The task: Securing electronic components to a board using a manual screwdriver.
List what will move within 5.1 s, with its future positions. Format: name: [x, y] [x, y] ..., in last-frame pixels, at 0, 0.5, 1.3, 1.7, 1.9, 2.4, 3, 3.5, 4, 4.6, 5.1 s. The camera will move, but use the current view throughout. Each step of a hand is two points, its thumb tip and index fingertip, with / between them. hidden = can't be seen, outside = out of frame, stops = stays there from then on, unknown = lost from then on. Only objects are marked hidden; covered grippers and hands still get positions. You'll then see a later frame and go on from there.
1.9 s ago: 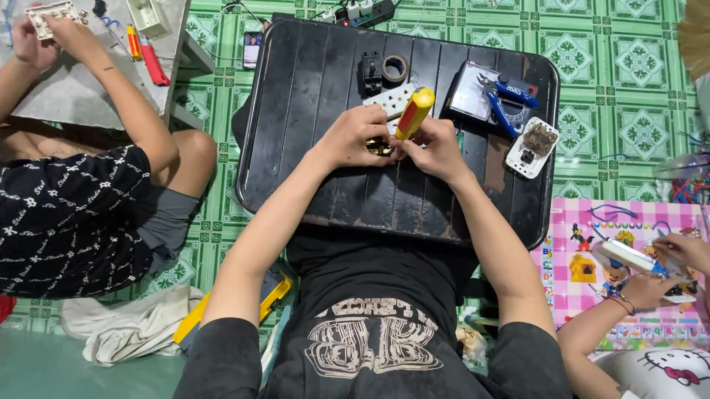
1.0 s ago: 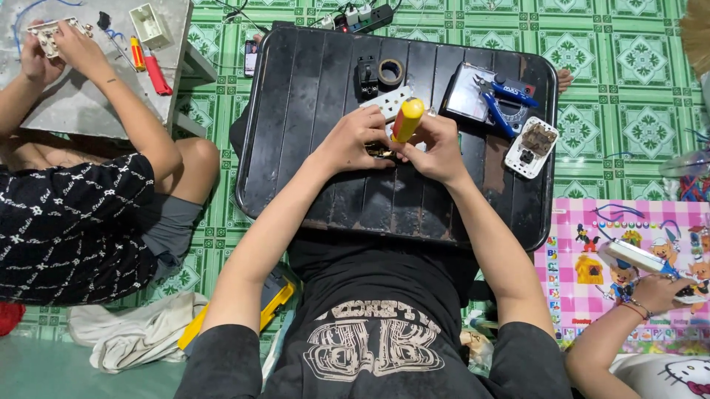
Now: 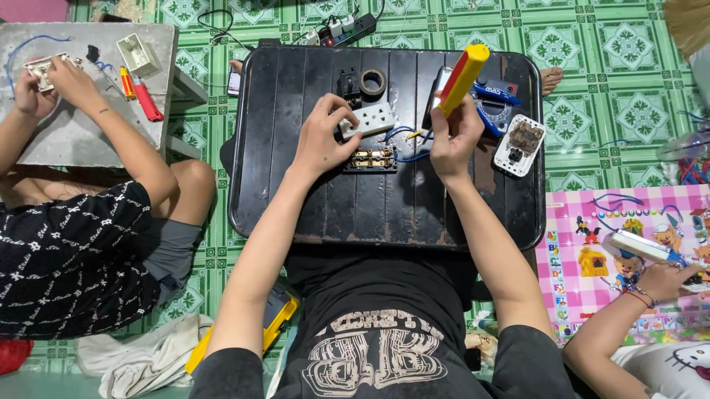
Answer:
yellow and red screwdriver: [453, 95] [455, 95] [446, 90] [446, 97] [451, 97] [474, 94] [455, 90] [425, 111] [424, 113] [458, 100] [452, 103]
white socket faceplate: [367, 121] [367, 122] [359, 130] [341, 130] [339, 133] [327, 129] stops
left hand: [359, 135]/[353, 127] [356, 134]/[357, 112] [348, 142]/[356, 119] [338, 143]/[339, 123] [347, 146]/[346, 128] [373, 176]/[366, 154] [379, 178]/[373, 154] [371, 176]/[375, 147] [371, 173]/[373, 145] [387, 169]/[389, 149] [387, 162]/[384, 156]
right hand: [438, 105]/[436, 93] [439, 108]/[433, 96] [436, 109]/[429, 99] [432, 114]/[424, 102] [436, 113]/[432, 97] [458, 106]/[451, 93] [440, 113]/[436, 102] [425, 138]/[425, 104] [425, 140]/[423, 108] [448, 112]/[460, 77] [436, 115]/[452, 81]

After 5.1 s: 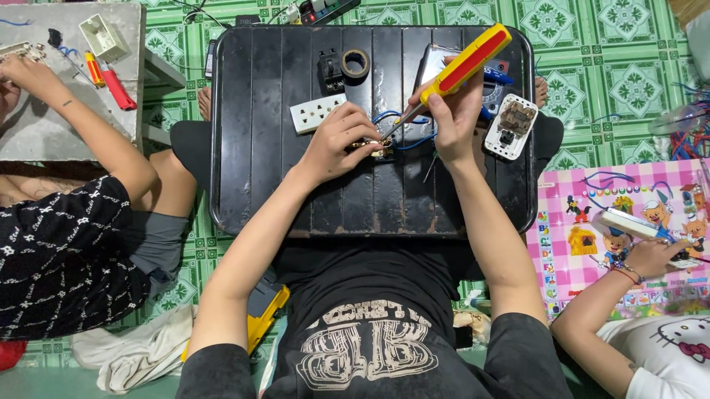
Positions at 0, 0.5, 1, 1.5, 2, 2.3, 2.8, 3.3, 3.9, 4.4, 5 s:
yellow and red screwdriver: [448, 81] [448, 85] [435, 96] [432, 101] [433, 104] [432, 102] [437, 98] [475, 87] [503, 82] [505, 77] [493, 77]
short yellow wire piece: [403, 121] [403, 121] [403, 121] [403, 121] [403, 121] [403, 121] [403, 121] [403, 121] [404, 117] [366, 96] [372, 118]
left hand: [381, 147]/[377, 140] [379, 144]/[375, 137] [379, 134]/[372, 135] [373, 129]/[366, 130] [374, 127]/[365, 128] [370, 125]/[373, 122] [373, 129]/[376, 116] [382, 134]/[370, 131] [394, 122]/[396, 117] [361, 105]/[372, 98] [359, 126]/[370, 116]
right hand: [431, 94]/[448, 57] [432, 99]/[449, 62] [415, 111]/[430, 82] [412, 114]/[428, 86] [408, 114]/[429, 89] [409, 111]/[428, 86] [414, 108]/[437, 82] [461, 85]/[488, 65] [489, 83]/[528, 58] [496, 77]/[528, 53] [480, 80]/[512, 52]

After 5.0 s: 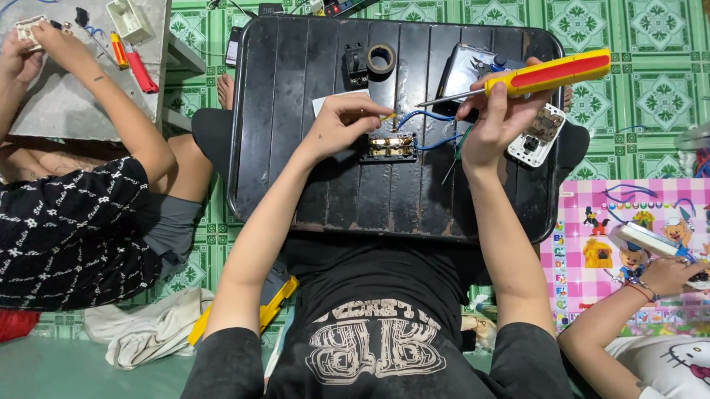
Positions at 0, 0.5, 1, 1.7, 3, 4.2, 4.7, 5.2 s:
yellow and red screwdriver: [517, 82] [495, 80] [484, 72] [426, 116] stops
short yellow wire piece: [392, 115] [380, 104] [374, 106] hidden hidden hidden hidden hidden
left hand: [376, 123]/[389, 113] [370, 106]/[377, 103] [373, 116]/[370, 109] [370, 106]/[370, 93] [363, 97]/[366, 77] [376, 102]/[377, 84] [373, 99]/[372, 79] [377, 106]/[379, 88]
right hand: [504, 84]/[539, 57] [479, 86]/[509, 56] [463, 82]/[494, 53] [425, 130]/[432, 103] [342, 372]/[315, 359] [579, 298]/[558, 287] unknown

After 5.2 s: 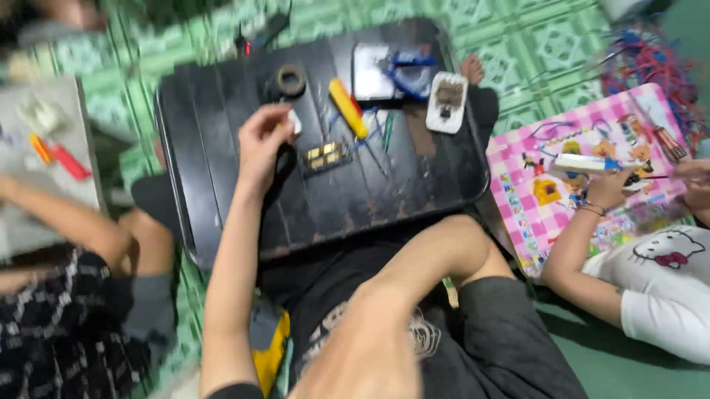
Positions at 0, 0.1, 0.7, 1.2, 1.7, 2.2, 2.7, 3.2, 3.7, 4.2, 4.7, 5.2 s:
short yellow wire piece: hidden hidden [289, 136] [302, 140] [308, 136] [303, 133] [304, 137] [305, 138] [307, 139] [303, 134] [299, 129] [295, 124]
left hand: [293, 124]/[290, 108] [297, 129]/[293, 113] [302, 142]/[287, 117] [310, 148]/[300, 125] [306, 140]/[303, 131] [301, 134]/[296, 127] [301, 135]/[300, 125] [308, 144]/[310, 136] [306, 140]/[302, 127] [303, 137]/[303, 123] [305, 137]/[304, 123] [301, 127]/[273, 106]
right hand: outside [290, 373]/[254, 385] [310, 132]/[302, 124] [313, 138]/[312, 137] [317, 124]/[315, 122] [318, 133]/[313, 126] [317, 134]/[315, 130] [323, 142]/[324, 138] [318, 139]/[318, 138] [318, 134]/[317, 133] [318, 132]/[318, 133] [315, 129]/[315, 121]

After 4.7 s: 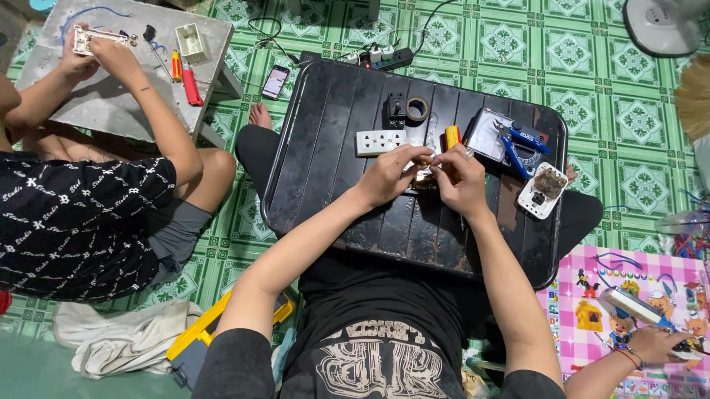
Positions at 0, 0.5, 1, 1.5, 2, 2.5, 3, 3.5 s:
yellow and red screwdriver: [453, 140] [453, 140] [453, 140] [453, 140] [453, 140] [453, 140] [453, 160] [455, 164]
short yellow wire piece: [422, 155] [422, 149] [427, 148] [428, 154] [429, 152] [430, 151] [424, 158] [405, 163]
left hand: [422, 164]/[433, 152] [425, 154]/[413, 125] [425, 154]/[422, 145] [427, 164]/[425, 150] [430, 164]/[429, 145] [430, 162]/[428, 151] [425, 165]/[424, 155] [397, 164]/[401, 159]
right hand: [431, 164]/[432, 166] [433, 161]/[439, 155] [431, 160]/[431, 157] [435, 159]/[436, 158] [431, 160]/[434, 160] [434, 164]/[437, 156] [443, 161]/[459, 145] [444, 165]/[459, 144]

